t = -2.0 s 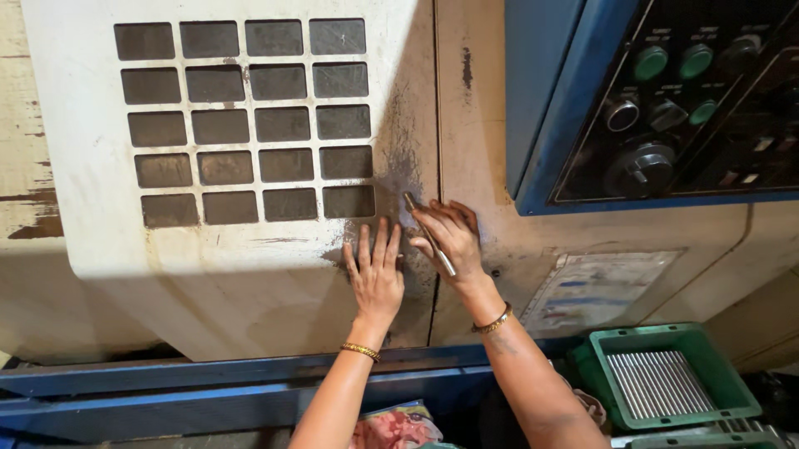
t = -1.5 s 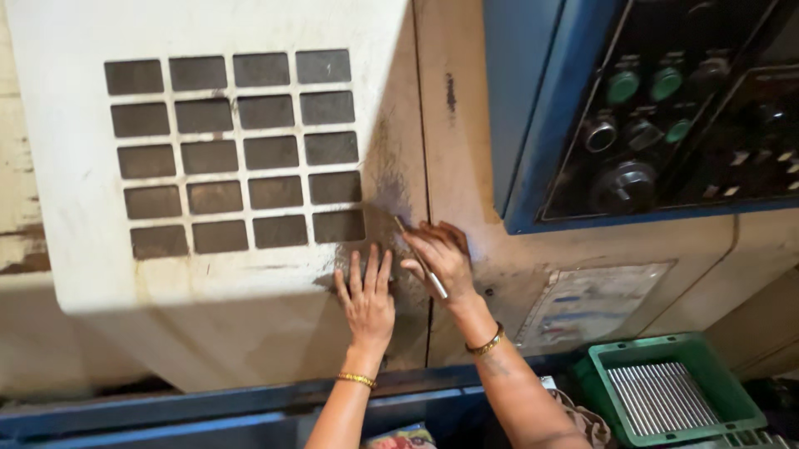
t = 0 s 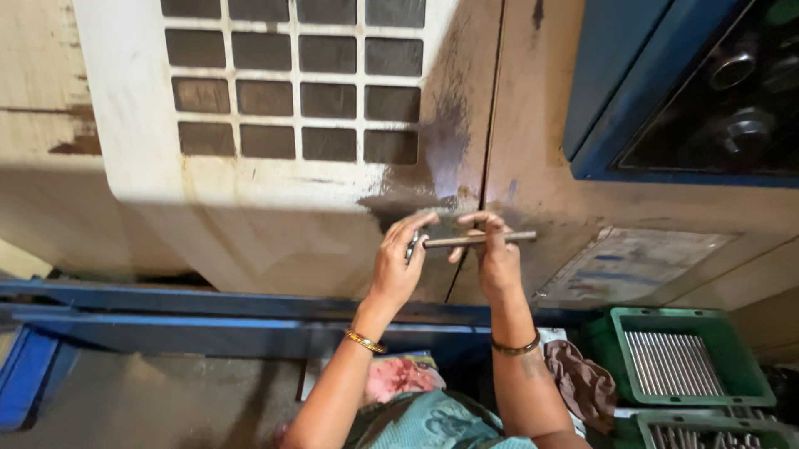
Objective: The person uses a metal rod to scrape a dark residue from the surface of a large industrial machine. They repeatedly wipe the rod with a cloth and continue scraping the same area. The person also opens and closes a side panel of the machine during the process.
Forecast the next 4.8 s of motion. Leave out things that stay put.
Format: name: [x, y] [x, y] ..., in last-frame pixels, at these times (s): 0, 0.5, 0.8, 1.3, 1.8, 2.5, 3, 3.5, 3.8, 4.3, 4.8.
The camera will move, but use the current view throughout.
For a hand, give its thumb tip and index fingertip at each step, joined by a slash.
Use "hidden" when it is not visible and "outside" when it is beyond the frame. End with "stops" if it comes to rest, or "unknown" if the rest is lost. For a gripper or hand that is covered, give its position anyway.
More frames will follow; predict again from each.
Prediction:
dull steel rod: [479, 239] [477, 253] [455, 249] [455, 257] [439, 260] [464, 266] [499, 243] [507, 191] [487, 188] stops
left hand: [423, 240]/[430, 213] [436, 282]/[441, 266] [404, 278]/[409, 269] [401, 281]/[411, 278] [377, 256]/[386, 250] [402, 269]/[412, 266] [418, 256]/[416, 229] [429, 247]/[449, 228] [424, 248]/[446, 239] [425, 251]/[443, 243] [426, 251]/[443, 249]
right hand: [498, 220]/[463, 221] [502, 226]/[457, 227] [525, 221]/[484, 224] [508, 223]/[494, 231] [508, 254]/[482, 258] [468, 253]/[435, 258] [498, 233]/[474, 216] [493, 182]/[494, 162] [460, 187]/[487, 149] [464, 183]/[488, 155] [468, 181]/[487, 154]

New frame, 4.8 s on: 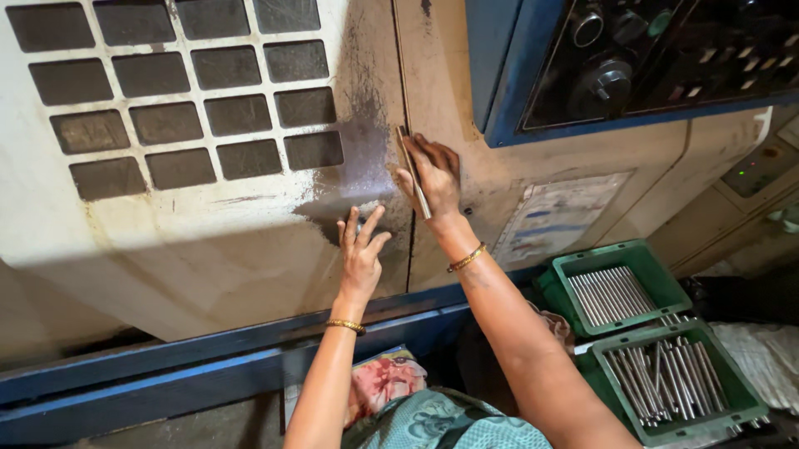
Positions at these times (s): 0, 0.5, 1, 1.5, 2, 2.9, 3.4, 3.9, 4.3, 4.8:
dull steel rod: [413, 172] [412, 174] [413, 176] [442, 167] [444, 175] [399, 178] [341, 131] [344, 137] [368, 143] [355, 136]
left hand: [374, 244]/[390, 239] [374, 244]/[389, 238] [370, 247]/[388, 238] [358, 243]/[376, 232] [371, 238]/[380, 224] [342, 195]/[337, 178] [294, 142]/[263, 105] [294, 145]/[264, 108] [321, 163]/[310, 146] [326, 175]/[318, 163]
right hand: [397, 168]/[408, 139] [396, 171]/[406, 140] [393, 171]/[407, 143] [427, 163]/[429, 139] [452, 163]/[419, 170] [391, 168]/[369, 176] [321, 149]/[317, 109] [323, 151]/[320, 117] [373, 135]/[357, 144] [363, 110]/[355, 133]

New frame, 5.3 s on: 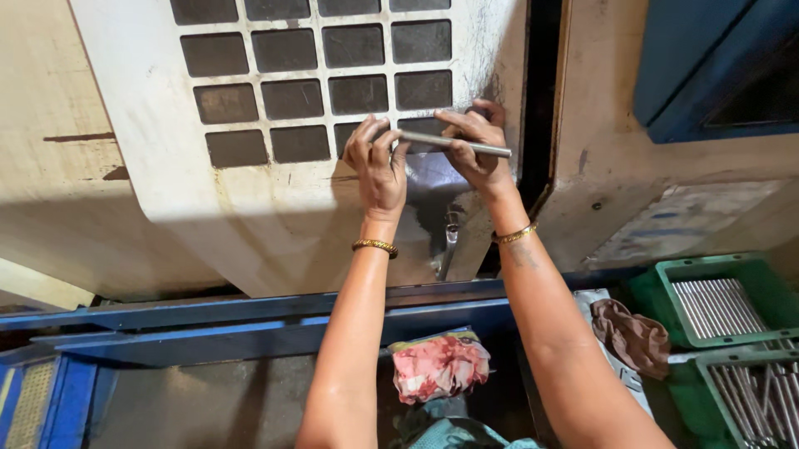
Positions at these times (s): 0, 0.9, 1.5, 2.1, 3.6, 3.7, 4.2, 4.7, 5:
white sliding machine door with grid window: [331, 142] [331, 142] [331, 142] [331, 142] [334, 139] [334, 139] [298, 143] [254, 139] [247, 138]
dull steel rod: [453, 143] [469, 112] [469, 112] [465, 119] [481, 112] [479, 115] [473, 242] [506, 245] [509, 200]
left hand: [408, 141]/[398, 133] [434, 138]/[409, 92] [434, 137]/[409, 91] [431, 139]/[410, 93] [460, 227]/[461, 186] [453, 233]/[459, 191] [419, 235]/[414, 195] [357, 225]/[360, 188] [344, 228]/[341, 186]
right hand: [450, 145]/[438, 115] [447, 114]/[462, 82] [446, 114]/[460, 83] [445, 122]/[464, 95] [468, 110]/[472, 89] [467, 111]/[471, 92] [468, 249]/[459, 235] [502, 246]/[484, 234] [528, 183]/[488, 193]

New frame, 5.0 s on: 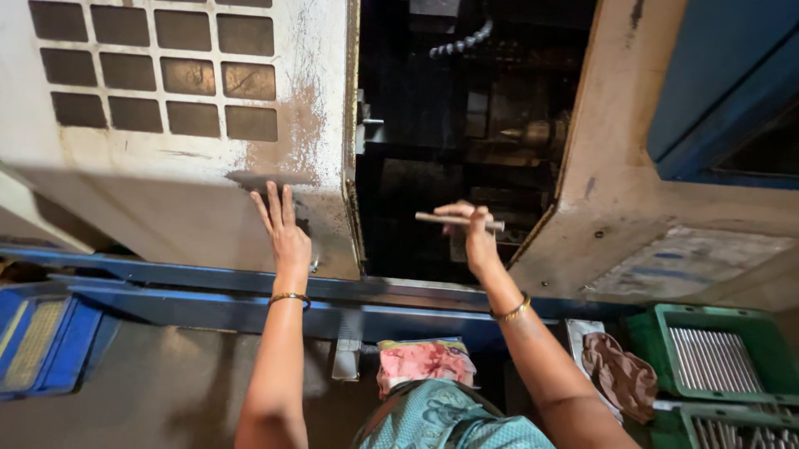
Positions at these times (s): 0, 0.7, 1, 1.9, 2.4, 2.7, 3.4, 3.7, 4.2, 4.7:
white sliding machine door with grid window: [165, 117] [167, 116] [189, 118] stops
dull steel rod: [459, 221] [404, 169] [390, 155] [390, 164] [393, 128] stops
shiny machined steel rod: [372, 121] [372, 121] [372, 121] [400, 134] [390, 144] [387, 149] [382, 150] [381, 150] [404, 199] [578, 196]
left hand: [291, 223]/[289, 181] [340, 140]/[304, 89] [340, 147]/[305, 97] [350, 147]/[313, 97] [360, 140]/[323, 89] unknown
right hand: [478, 207]/[443, 210] [400, 124]/[392, 117] [383, 113]/[371, 104] [402, 101]/[380, 129] [356, 143]/[409, 112] [359, 150]/[412, 116] [353, 150]/[406, 115] [350, 148]/[404, 114] [385, 190]/[392, 176] [570, 191]/[578, 164]

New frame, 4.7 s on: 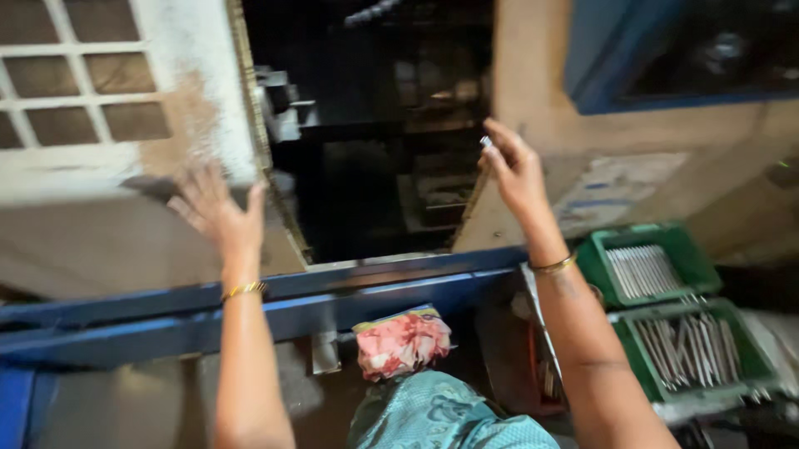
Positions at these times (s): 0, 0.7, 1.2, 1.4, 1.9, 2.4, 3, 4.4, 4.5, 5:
white sliding machine door with grid window: [44, 128] [107, 131] [114, 110] [165, 104] [255, 95] [261, 156] stops
shiny machined steel rod: [489, 147] [617, 74] [470, 241] [467, 267] [535, 220] [449, 260] [475, 307] [476, 297] [476, 300] [486, 299]
left hand: [259, 190]/[207, 158] [222, 216]/[195, 207] [297, 213]/[271, 198] [337, 216]/[323, 202] [407, 212]/[393, 198] [417, 282]/[399, 256] [484, 309]/[480, 297] [479, 311]/[463, 279] [483, 310]/[471, 286] [483, 307]/[475, 298]
right hand: [486, 146]/[488, 119] [621, 71]/outside [469, 249]/[467, 240] [472, 279]/[455, 256] [542, 248]/[542, 220] [461, 265]/[453, 254] [468, 312]/[459, 306] [489, 307]/[480, 282] [491, 307]/[485, 284] [502, 302]/[500, 290]

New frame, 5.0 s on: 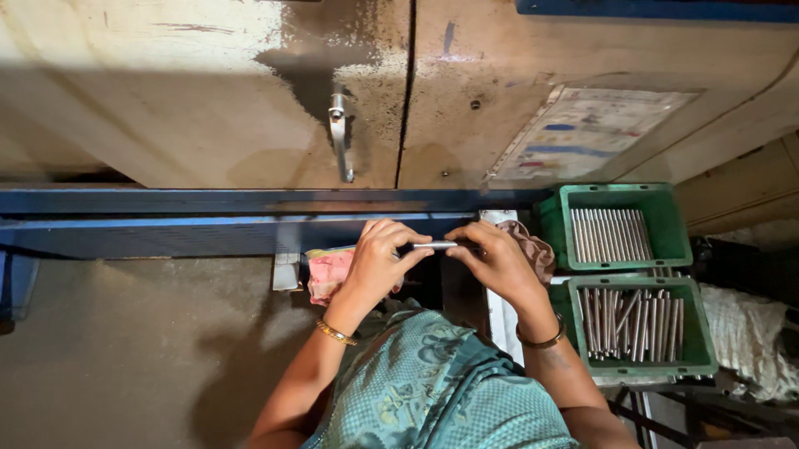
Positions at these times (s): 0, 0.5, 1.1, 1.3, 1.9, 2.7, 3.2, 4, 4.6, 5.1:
shiny machined steel rod: [434, 244] [495, 247] [508, 292] [509, 291] [485, 248] [479, 253] [479, 254] [480, 246] [508, 251] [529, 279]
small flat metal gauge: [516, 294] [516, 294] [516, 294] [518, 287] [484, 248] [481, 248] [480, 241] [489, 247] [506, 263] [527, 269]
left hand: [428, 252]/[423, 242] [466, 267]/[472, 257] [491, 287]/[493, 282] [486, 277]/[490, 273] [471, 231]/[484, 245] [472, 224]/[470, 251] [466, 215]/[464, 241] [471, 217]/[469, 244] [486, 248]/[485, 262] [498, 273]/[495, 267]
right hand: [450, 250]/[451, 236] [492, 254]/[493, 251] [520, 292]/[517, 293] [520, 292]/[517, 294] [486, 262]/[490, 252] [489, 262]/[486, 263] [490, 265]/[484, 258] [484, 259]/[487, 250] [492, 261]/[503, 255] [509, 281]/[517, 280]

